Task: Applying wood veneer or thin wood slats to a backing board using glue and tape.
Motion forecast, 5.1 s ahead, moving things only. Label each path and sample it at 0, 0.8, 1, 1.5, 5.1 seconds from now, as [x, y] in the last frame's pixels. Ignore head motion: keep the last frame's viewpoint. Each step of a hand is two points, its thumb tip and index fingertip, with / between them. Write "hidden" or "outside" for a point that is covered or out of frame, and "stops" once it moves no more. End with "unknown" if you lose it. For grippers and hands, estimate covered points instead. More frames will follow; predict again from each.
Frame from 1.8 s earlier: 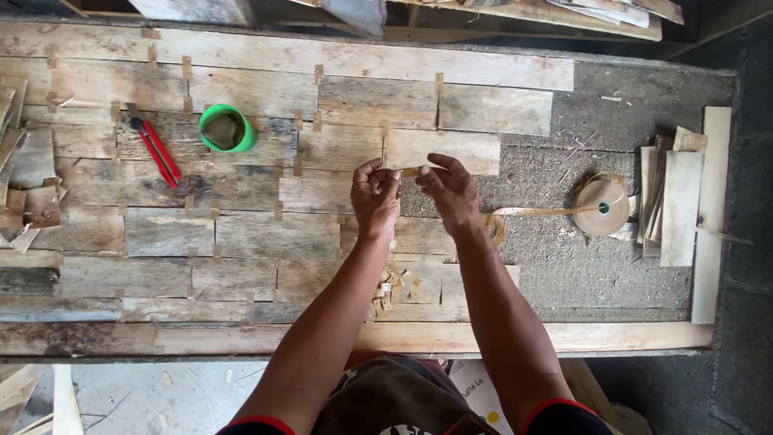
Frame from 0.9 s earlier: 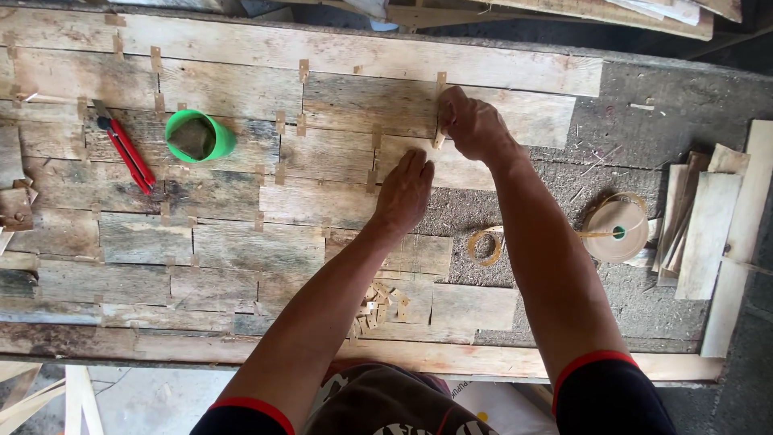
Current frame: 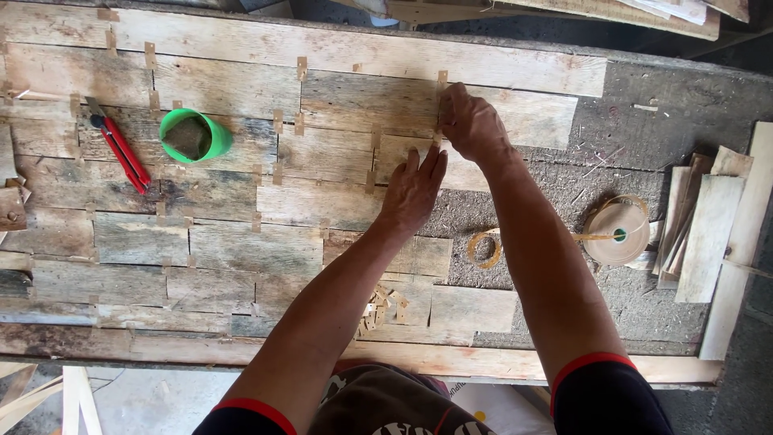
right hand: [446, 121]/[449, 99] [434, 132]/[458, 108] [436, 128]/[454, 106] [434, 125]/[460, 104] [367, 376]/[372, 373]

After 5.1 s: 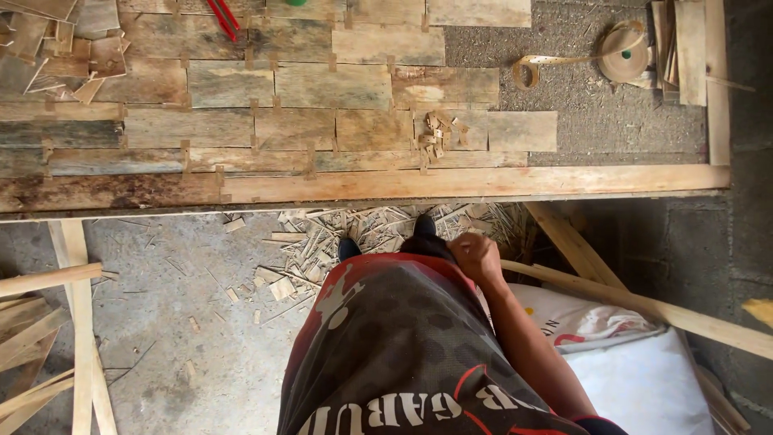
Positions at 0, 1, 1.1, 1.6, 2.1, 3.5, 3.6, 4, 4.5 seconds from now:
green cup with sponge: [296, 2] [296, 2] [296, 2] [296, 2] [296, 2] [381, 12] [396, 23] [405, 37] [408, 39]
short strip of brown paper tape: hidden hidden hidden [533, 134] [526, 179] [503, 219] [502, 216] [504, 203] [464, 117]
right hand: [451, 241]/[453, 244] [476, 146]/[477, 144] [483, 144]/[484, 145] [540, 135]/[541, 135] [531, 178]/[531, 179] [510, 221]/[509, 221] [511, 216]/[510, 217] [514, 205]/[513, 205] [477, 118]/[475, 119]

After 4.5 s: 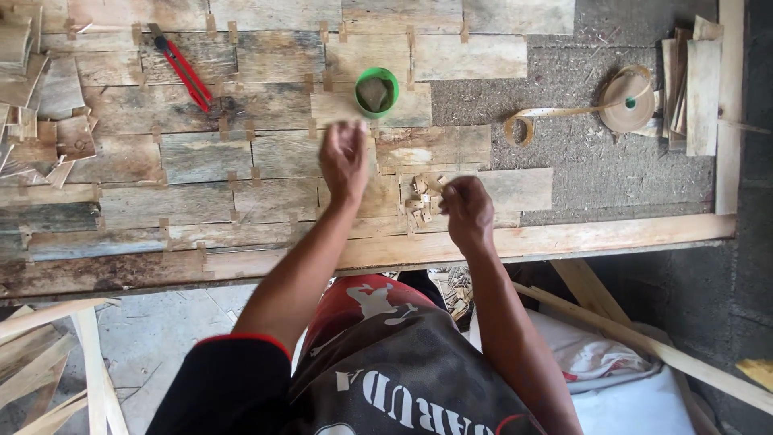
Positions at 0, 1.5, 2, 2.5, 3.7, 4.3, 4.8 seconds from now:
short strip of brown paper tape: [437, 187] [366, 99] [367, 100] [381, 96] [356, 86] [358, 89] [382, 134]
left hand: [363, 123]/[353, 122] [361, 95]/[360, 98] [366, 91]/[337, 92] [360, 90]/[338, 93] [359, 85]/[333, 64] [353, 87]/[331, 72] [371, 137]/[350, 124]
right hand: [450, 189]/[449, 190] [375, 97]/[400, 79] [376, 99]/[399, 79] [390, 98]/[412, 84] [375, 125]/[365, 75] [377, 134]/[369, 83] [392, 136]/[389, 137]

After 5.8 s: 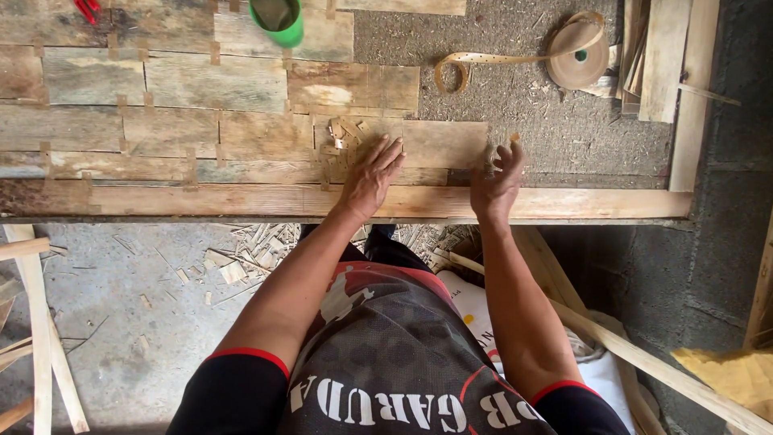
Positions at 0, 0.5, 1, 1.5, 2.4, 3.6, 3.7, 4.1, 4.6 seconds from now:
short strip of brown paper tape: [513, 139] [501, 138] [499, 138] [504, 136] [488, 126] [488, 124] [488, 125] [457, 140] [407, 152]
left hand: [386, 164]/[406, 152] [385, 169]/[405, 151] [383, 169]/[405, 151] [384, 163]/[407, 152] [384, 163]/[402, 154] [383, 159]/[401, 150] [384, 159]/[401, 151] [381, 158]/[400, 153] [374, 153]/[409, 136]
right hand: [478, 158]/[510, 141] [460, 172]/[501, 140] [460, 173]/[497, 142] [469, 166]/[500, 137] [464, 162]/[487, 128] [463, 164]/[489, 127] [463, 165]/[488, 127] [459, 147]/[467, 135] [406, 158]/[405, 159]

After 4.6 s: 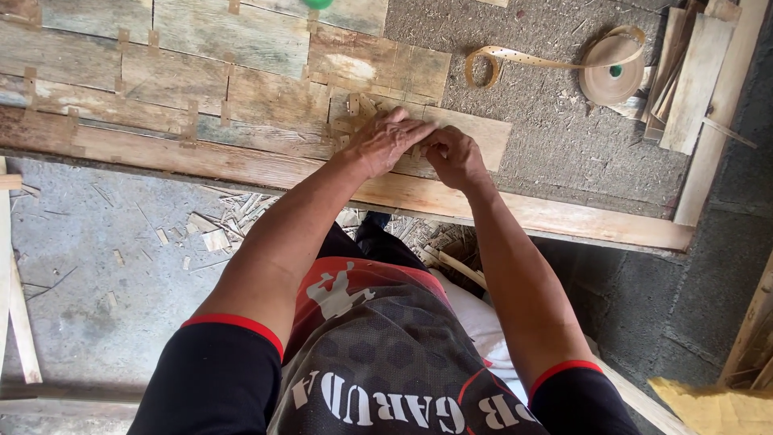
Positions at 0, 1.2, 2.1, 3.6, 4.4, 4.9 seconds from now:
left hand: [393, 141]/[432, 128] [403, 146]/[434, 105] stops
right hand: [425, 151]/[425, 152] [426, 149]/[426, 147] [425, 137]/[435, 138] stops

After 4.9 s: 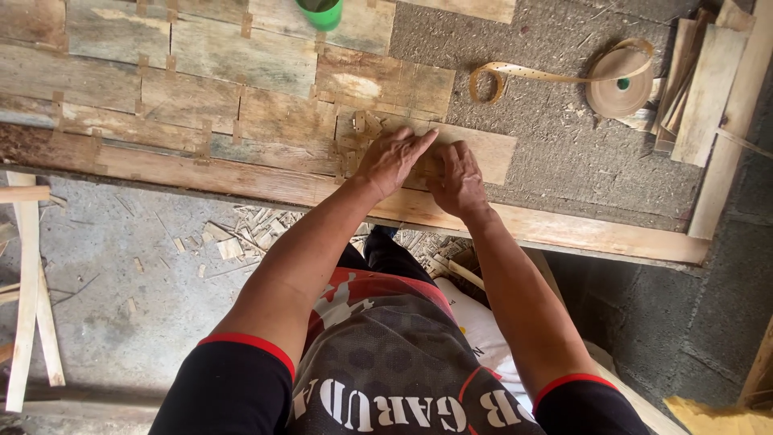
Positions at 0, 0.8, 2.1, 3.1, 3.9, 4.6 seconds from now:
short strip of brown paper tape: hidden hidden hidden [290, 97] [275, 1] [299, 7]
left hand: [395, 161]/[433, 127] [377, 178]/[381, 159] [249, 236]/[244, 234] [283, 87]/[286, 90] [262, 2]/outside outside
right hand: [426, 181]/[440, 153] [471, 183]/[488, 166] [339, 137]/[330, 134] [298, 107]/[294, 101] [286, 2]/outside [302, 11]/outside

